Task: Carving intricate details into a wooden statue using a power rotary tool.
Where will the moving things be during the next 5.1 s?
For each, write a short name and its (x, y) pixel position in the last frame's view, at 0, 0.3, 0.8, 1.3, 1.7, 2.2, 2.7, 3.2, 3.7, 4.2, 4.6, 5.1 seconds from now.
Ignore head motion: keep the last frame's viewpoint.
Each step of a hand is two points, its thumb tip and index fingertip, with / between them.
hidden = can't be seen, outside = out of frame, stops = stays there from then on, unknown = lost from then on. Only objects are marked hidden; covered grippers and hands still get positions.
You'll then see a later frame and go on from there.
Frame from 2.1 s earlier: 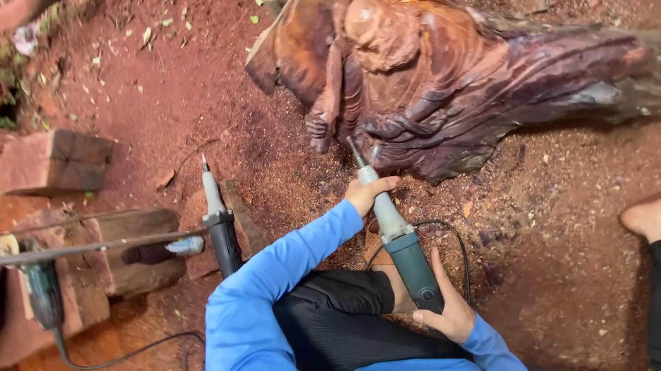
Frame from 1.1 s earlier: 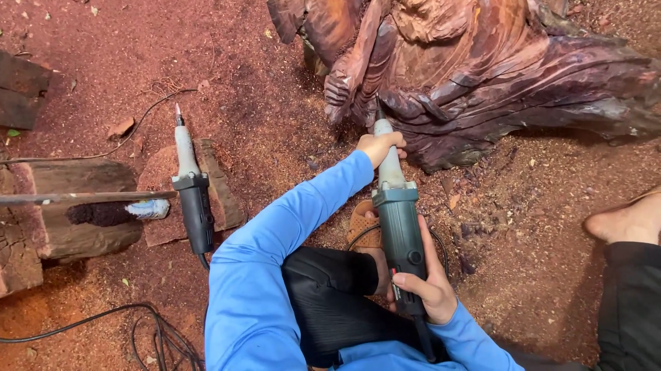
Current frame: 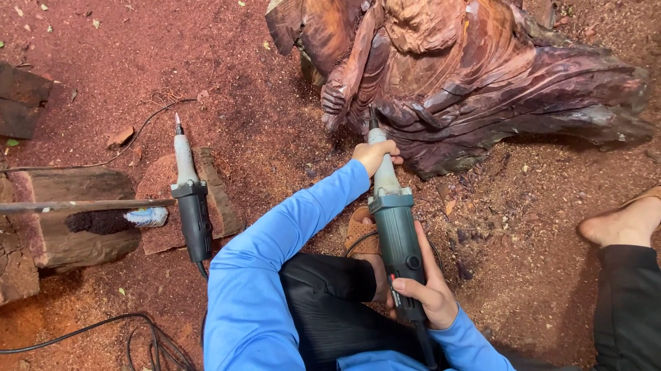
right hand: (395, 282)/(419, 222) (394, 279)/(420, 220) (391, 280)/(419, 221) (379, 280)/(410, 219) (385, 279)/(415, 219) (392, 281)/(418, 218) (393, 282)/(419, 218) (400, 283)/(423, 218) (407, 284)/(427, 217) stops

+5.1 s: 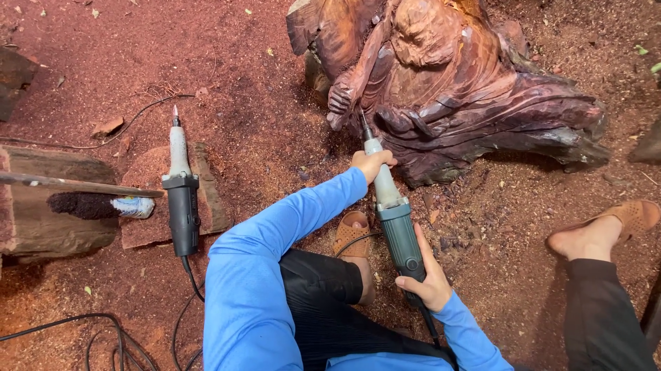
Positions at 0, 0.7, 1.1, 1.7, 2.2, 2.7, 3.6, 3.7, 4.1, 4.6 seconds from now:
right hand: (398, 279)/(417, 225) (392, 271)/(414, 218) (394, 274)/(415, 220) (391, 276)/(414, 221) (395, 277)/(416, 220) (391, 275)/(414, 217) (369, 271)/(403, 220) (367, 271)/(402, 221) (373, 272)/(405, 219) (385, 275)/(410, 218)

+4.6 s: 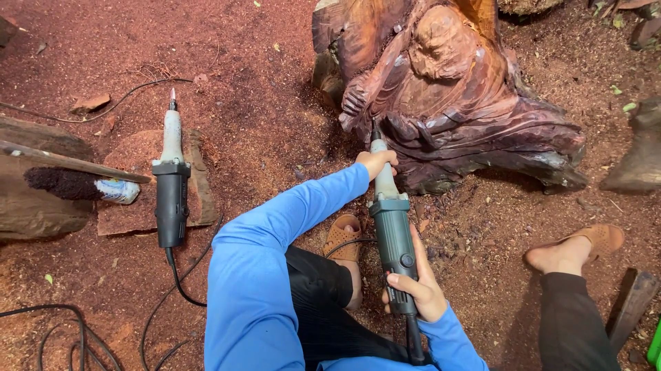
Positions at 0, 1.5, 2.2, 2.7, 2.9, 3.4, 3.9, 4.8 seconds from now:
left hand: (395, 163)/(387, 163) (400, 161)/(384, 159) (402, 161)/(394, 163) (399, 161)/(394, 165) (397, 164)/(394, 167) (398, 166)/(392, 168) (394, 167)/(388, 168) (423, 151)/(387, 151)
right hand: (389, 276)/(413, 223) (385, 269)/(407, 218) (384, 268)/(408, 219) (382, 269)/(407, 220) (384, 271)/(409, 222) (383, 275)/(409, 225) (383, 280)/(409, 227) (437, 243)/(443, 196)

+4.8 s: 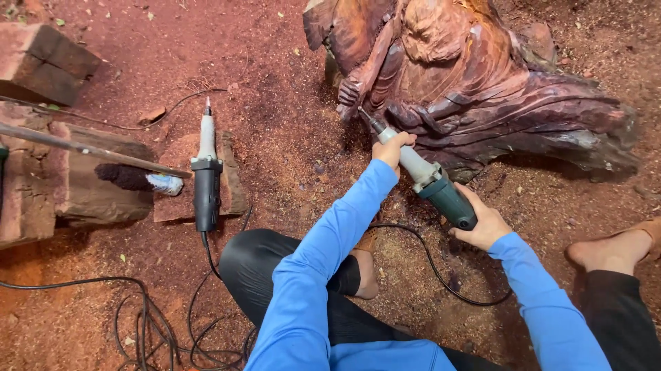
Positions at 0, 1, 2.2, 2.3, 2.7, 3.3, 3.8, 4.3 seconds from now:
left hand: (420, 136)/(392, 140) (410, 140)/(410, 137) (408, 142)/(408, 139) (407, 143)/(410, 141) (409, 145)/(411, 144) (409, 143)/(411, 141) (410, 146)/(413, 143) (408, 144)/(408, 140)
right hand: (447, 232)/(455, 184) (435, 234)/(444, 187) (431, 233)/(437, 188) stops

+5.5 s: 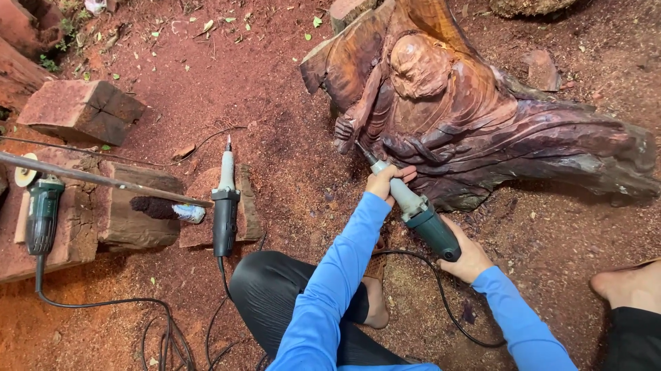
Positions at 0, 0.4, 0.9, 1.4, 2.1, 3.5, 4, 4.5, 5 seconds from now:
left hand: (404, 172)/(408, 166) (403, 175)/(408, 173) (399, 205)/(390, 203) (402, 192)/(389, 194) (403, 164)/(400, 169) (399, 183)/(394, 179) (399, 159)/(399, 169) (399, 169)/(394, 171) (389, 174)/(390, 180)
right hand: (432, 264)/(438, 215) (429, 270)/(437, 223) (392, 305)/(408, 264) (386, 299)/(414, 252) (386, 265)/(416, 222) (388, 283)/(424, 240) (385, 271)/(416, 224) stops

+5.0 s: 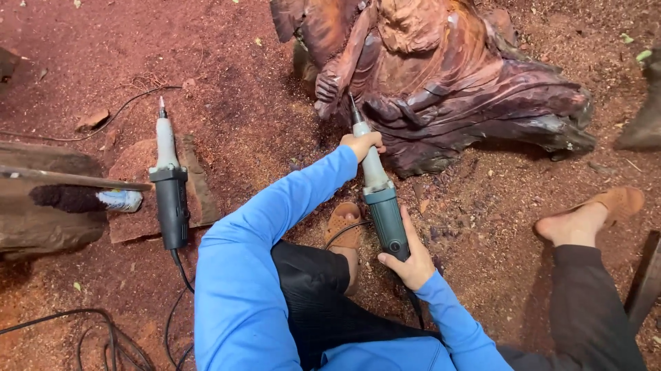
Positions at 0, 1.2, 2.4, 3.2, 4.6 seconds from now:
left hand: (371, 145)/(369, 151) (388, 144)/(382, 148) (390, 164)/(381, 165) (386, 176)/(384, 176) (389, 157)/(372, 159)
right hand: (376, 252)/(403, 202) (375, 252)/(402, 204) (382, 285)/(408, 232) (390, 290)/(410, 238) (387, 282)/(413, 224)

